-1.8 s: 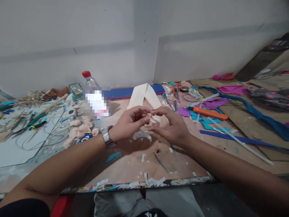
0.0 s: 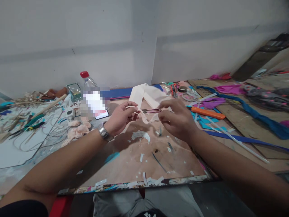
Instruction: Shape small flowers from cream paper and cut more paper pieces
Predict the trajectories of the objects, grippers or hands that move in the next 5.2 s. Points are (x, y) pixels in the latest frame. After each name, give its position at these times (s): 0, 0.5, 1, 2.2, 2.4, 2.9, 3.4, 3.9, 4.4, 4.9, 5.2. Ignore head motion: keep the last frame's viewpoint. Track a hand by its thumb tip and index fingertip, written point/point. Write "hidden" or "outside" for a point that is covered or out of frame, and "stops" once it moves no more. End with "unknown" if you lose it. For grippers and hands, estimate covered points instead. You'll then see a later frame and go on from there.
cream crepe paper strip: (151, 119) (146, 119) (147, 114) (157, 112) (155, 117) (154, 121) (154, 121) (154, 120) (153, 122) (155, 122) (153, 122)
left hand: (140, 109)/(137, 106) (137, 106)/(134, 103) (135, 105)/(134, 104) (140, 110)/(141, 107) (144, 113)/(144, 111) (149, 119)/(147, 117) (149, 118)/(146, 117) (150, 118)/(147, 118) (151, 124)/(149, 121) (150, 118)/(146, 119) (151, 123)/(149, 121)
right hand: (162, 116)/(161, 122) (149, 131)/(156, 131) (153, 117)/(155, 116) (164, 112)/(163, 93) (159, 123)/(154, 106) (148, 123)/(150, 120) (150, 122)/(150, 120) (150, 122)/(149, 119) (150, 121)/(151, 121) (149, 122)/(149, 118) (150, 122)/(150, 120)

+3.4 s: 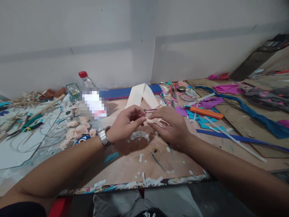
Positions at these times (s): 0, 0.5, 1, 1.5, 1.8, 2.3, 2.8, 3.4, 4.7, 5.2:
cream crepe paper strip: (153, 121) (153, 120) (152, 122) (154, 122) (152, 122) (153, 122) (153, 122) (154, 124) (159, 123) (159, 123)
left hand: (148, 118)/(145, 117) (149, 118)/(146, 118) (150, 124)/(148, 121) (149, 118)/(145, 119) (150, 123)/(148, 121) (151, 122)/(147, 121) (150, 123)/(148, 121) (151, 127)/(146, 125) (151, 125)/(148, 118) (151, 124)/(148, 117)

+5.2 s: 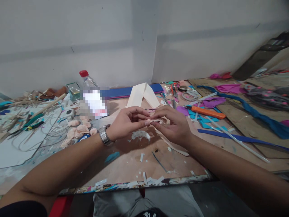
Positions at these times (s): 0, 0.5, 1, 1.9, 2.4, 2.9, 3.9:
left hand: (152, 123)/(150, 116) (152, 124)/(148, 115) (151, 120)/(151, 111) (151, 121)/(149, 118) (153, 123)/(149, 120) stops
right hand: (151, 122)/(152, 119) (149, 123)/(148, 121) (149, 122)/(147, 121) (151, 122)/(150, 121) (150, 123)/(151, 123) (149, 125)/(151, 124) (148, 128)/(149, 124)

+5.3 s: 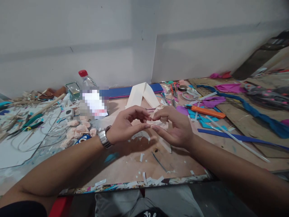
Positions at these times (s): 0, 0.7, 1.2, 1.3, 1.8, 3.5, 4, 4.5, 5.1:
cream crepe paper strip: (160, 125) (159, 124) (157, 124) (157, 124) (156, 123) (154, 105) (152, 114) (153, 119) (153, 119)
left hand: (152, 126)/(150, 116) (151, 125)/(149, 111) (152, 125)/(150, 110) (152, 125)/(150, 110) (152, 123)/(149, 112) (138, 102)/(136, 101) (147, 115)/(146, 111) (149, 121)/(149, 116) (150, 123)/(147, 115)

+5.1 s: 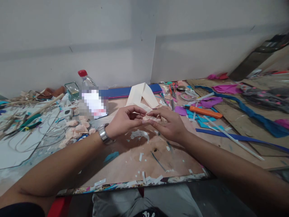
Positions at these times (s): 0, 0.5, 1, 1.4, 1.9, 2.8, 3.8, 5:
right hand: (147, 121)/(147, 116) (149, 120)/(148, 117) (148, 121)/(149, 119) (150, 120)/(150, 119) (148, 121)/(150, 122) (148, 125)/(146, 120) (150, 122)/(147, 121) (147, 128)/(147, 120)

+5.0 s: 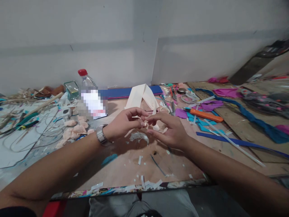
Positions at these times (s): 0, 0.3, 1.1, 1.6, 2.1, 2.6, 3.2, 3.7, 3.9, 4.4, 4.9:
cream crepe paper strip: (154, 125) (156, 129) (154, 123) (150, 119) (152, 98) (161, 92) (165, 111) (155, 122) stops
left hand: (147, 125)/(147, 117) (146, 126)/(147, 118) (150, 125)/(148, 122) (141, 107)/(138, 110) (129, 93)/(126, 101) (127, 92)/(124, 100) (129, 101)/(126, 99) (147, 120)/(145, 117) (149, 123)/(147, 120) (146, 119)/(148, 118) (146, 118)/(147, 119)
right hand: (147, 130)/(147, 122) (145, 132)/(144, 126) (149, 124)/(149, 126) (150, 122)/(150, 112) (171, 104)/(166, 98) (195, 89)/(190, 84) (178, 109)/(172, 108) (150, 123)/(149, 117) (146, 126)/(149, 123) (149, 122)/(152, 122) (149, 122)/(149, 118)

